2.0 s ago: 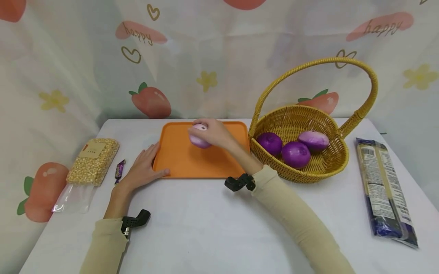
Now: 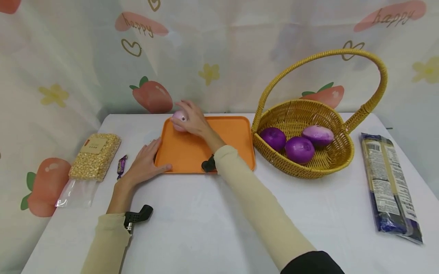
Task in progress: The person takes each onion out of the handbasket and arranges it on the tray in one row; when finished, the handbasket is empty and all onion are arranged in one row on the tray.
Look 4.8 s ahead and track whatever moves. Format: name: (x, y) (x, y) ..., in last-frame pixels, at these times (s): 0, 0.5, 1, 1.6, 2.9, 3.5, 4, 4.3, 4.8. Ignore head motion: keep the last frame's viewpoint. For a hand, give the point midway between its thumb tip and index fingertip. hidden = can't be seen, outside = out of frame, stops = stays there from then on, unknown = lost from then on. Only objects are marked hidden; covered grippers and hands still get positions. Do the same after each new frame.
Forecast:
right hand: (182, 111) (201, 122) (248, 126) (276, 117) (286, 126) (301, 132) (301, 140) (300, 142) (300, 149)

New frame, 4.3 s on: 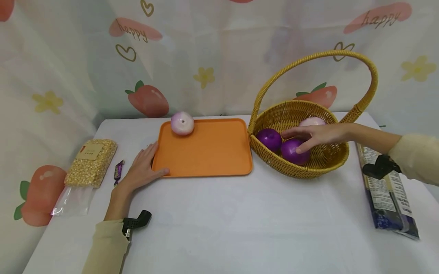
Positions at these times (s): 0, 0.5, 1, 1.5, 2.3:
dark purple onion: (296, 151) (296, 152) (297, 155) (301, 152) (305, 132)
right hand: (296, 142) (296, 149) (296, 152) (299, 148) (300, 134)

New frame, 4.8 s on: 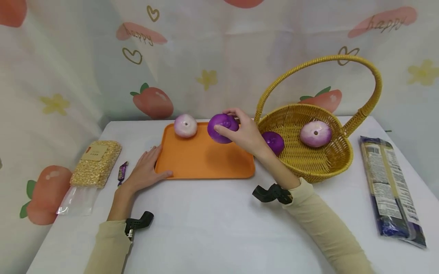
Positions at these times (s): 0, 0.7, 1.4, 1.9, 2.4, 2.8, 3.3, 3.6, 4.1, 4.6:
dark purple onion: (223, 128) (223, 115) (224, 123) (222, 123) (223, 124) (223, 123) (223, 125) (224, 124) stops
right hand: (227, 121) (228, 107) (227, 117) (225, 118) (226, 118) (226, 117) (225, 118) (225, 117) (210, 117) (227, 129)

